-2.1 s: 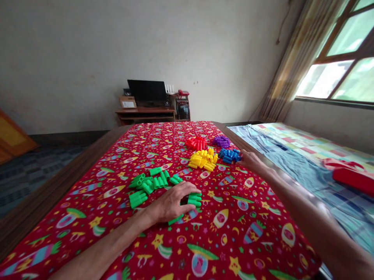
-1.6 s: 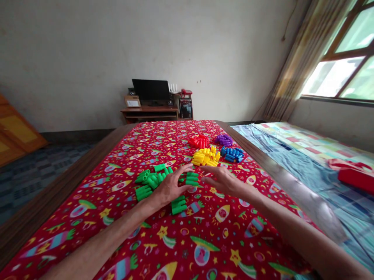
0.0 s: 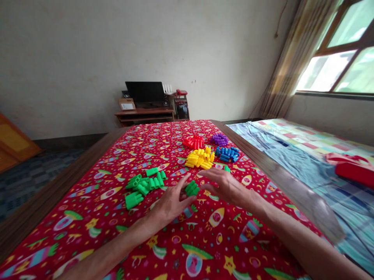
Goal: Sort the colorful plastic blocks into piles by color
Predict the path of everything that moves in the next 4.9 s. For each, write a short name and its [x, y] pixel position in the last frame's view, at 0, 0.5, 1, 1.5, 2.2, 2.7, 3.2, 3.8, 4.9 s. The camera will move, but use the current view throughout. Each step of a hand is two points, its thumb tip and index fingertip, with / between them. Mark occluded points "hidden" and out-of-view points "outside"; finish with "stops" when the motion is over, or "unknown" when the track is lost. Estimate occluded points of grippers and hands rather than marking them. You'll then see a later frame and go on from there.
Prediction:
green three-tube block: [192, 189] [211, 177] stops
left hand: [195, 195]/[191, 172] [164, 169]/[164, 164] [179, 190]/[181, 178] [181, 199]/[186, 183] [165, 191]/[171, 185] [189, 192]/[186, 171] [189, 197]/[193, 182] [186, 203]/[188, 196] [187, 203]/[188, 194]
right hand: [202, 185]/[198, 179] [228, 164]/[233, 169] [218, 165]/[223, 174] [182, 205]/[177, 192] [216, 169]/[214, 173] [192, 208]/[182, 189] [200, 201]/[194, 191] [211, 203]/[199, 202] [211, 178]/[206, 172]

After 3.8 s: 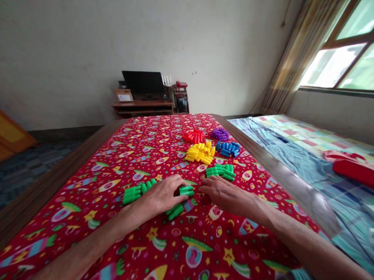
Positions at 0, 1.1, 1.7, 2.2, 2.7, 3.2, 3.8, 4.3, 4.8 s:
green plastic block: [175, 211] [175, 211] [175, 211] [175, 205] [188, 179] [195, 183] [224, 161] [226, 166] hidden
green plastic block: [186, 191] [186, 192] [189, 188] [214, 162] hidden hidden hidden hidden hidden
green plastic block: [148, 185] [148, 185] [148, 185] [148, 185] [148, 185] [148, 185] [150, 186] [166, 179] [162, 177]
green plastic block: hidden hidden hidden hidden hidden hidden [155, 203] [164, 201] [203, 156]
left hand: [185, 197]/[187, 190] [187, 197]/[188, 189] [188, 193]/[189, 186] [179, 211]/[183, 191] [193, 186]/[188, 167] [197, 186]/[199, 180] [146, 197]/[158, 178] [168, 180]/[172, 175] [164, 176]/[164, 173]
right hand: [211, 197]/[199, 196] [211, 172]/[207, 167] [213, 176]/[207, 171] [219, 165]/[216, 166] [216, 169]/[206, 163] [196, 193]/[191, 185] [224, 162]/[226, 163] [174, 204]/[171, 194] [204, 159]/[202, 159]

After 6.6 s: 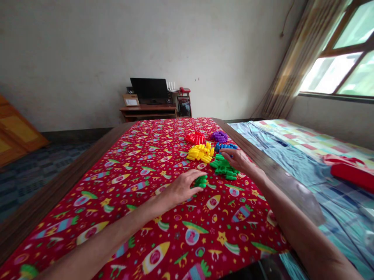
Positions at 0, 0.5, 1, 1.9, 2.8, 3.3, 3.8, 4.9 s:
green three-tube block: [200, 182] [221, 177] stops
left hand: [201, 188]/[207, 176] [221, 186]/[221, 165] [232, 188]/[227, 163] [232, 189]/[227, 164] [230, 186]/[229, 165] [227, 181]/[228, 166] [225, 180]/[229, 167] [223, 188]/[219, 164]
right hand: [222, 152]/[220, 157] [222, 155]/[226, 165] [222, 157]/[218, 162] [223, 154]/[225, 166] [228, 141]/[229, 146] [227, 139]/[226, 141] unknown

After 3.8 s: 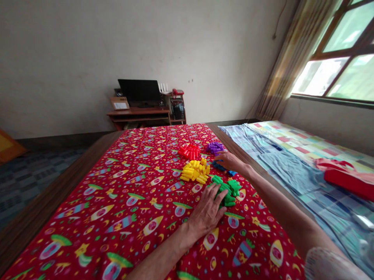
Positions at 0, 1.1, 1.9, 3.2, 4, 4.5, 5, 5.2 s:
left hand: [225, 208]/[228, 192] [222, 217]/[217, 188] [218, 207]/[212, 183] [205, 176]/[209, 171] [203, 165]/[205, 160] [148, 172]/[154, 165] [141, 191]/[145, 184] [140, 190]/[145, 184]

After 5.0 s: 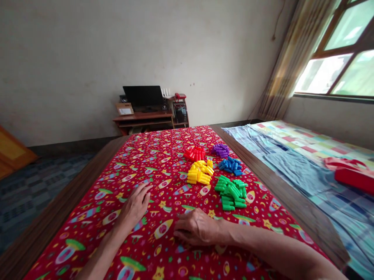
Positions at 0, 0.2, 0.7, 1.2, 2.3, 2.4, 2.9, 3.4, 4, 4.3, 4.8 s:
bunch of purple blocks: [220, 151] [220, 151] [220, 151] [220, 151] [220, 151] [220, 151] [202, 157] [188, 171] [186, 175] [181, 176] hidden
left hand: [149, 194]/[153, 187] [149, 193]/[153, 187] [149, 194]/[153, 186] [149, 194]/[153, 187] [148, 194]/[152, 187] [148, 194]/[152, 187] [147, 195]/[152, 188] [148, 195]/[153, 188] [148, 194]/[153, 186] [147, 194]/[148, 181] [206, 255]/[210, 220]
right hand: [176, 237]/[180, 238] [175, 231]/[179, 232] [176, 223]/[176, 222] [178, 224]/[176, 223] [223, 147]/[214, 149] [227, 137]/[221, 142] [206, 139]/[199, 145] [177, 153]/[168, 160] [199, 162]/[192, 164] [204, 170]/[199, 161] [197, 189]/[197, 174]

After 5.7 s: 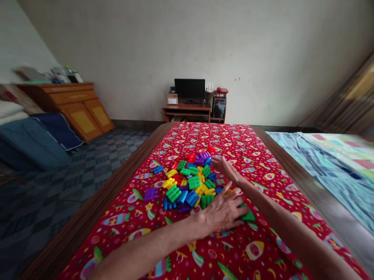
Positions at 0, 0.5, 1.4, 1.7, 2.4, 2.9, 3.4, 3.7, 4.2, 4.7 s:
left hand: [245, 223]/[247, 211] [189, 176]/[191, 170] [169, 180]/[171, 171] [173, 176]/[176, 169] [180, 184]/[177, 174] [165, 158]/[169, 157] [185, 150]/[187, 151] [188, 174]/[195, 170] [183, 208]/[192, 195] [154, 170]/[156, 164]
right hand: [222, 156]/[209, 158] [198, 148]/[195, 155] [182, 174]/[181, 162] [182, 179]/[179, 175] [187, 165]/[186, 165] [198, 162]/[195, 158] [204, 156]/[196, 155] [204, 155]/[193, 155] [197, 160]/[187, 161] unknown

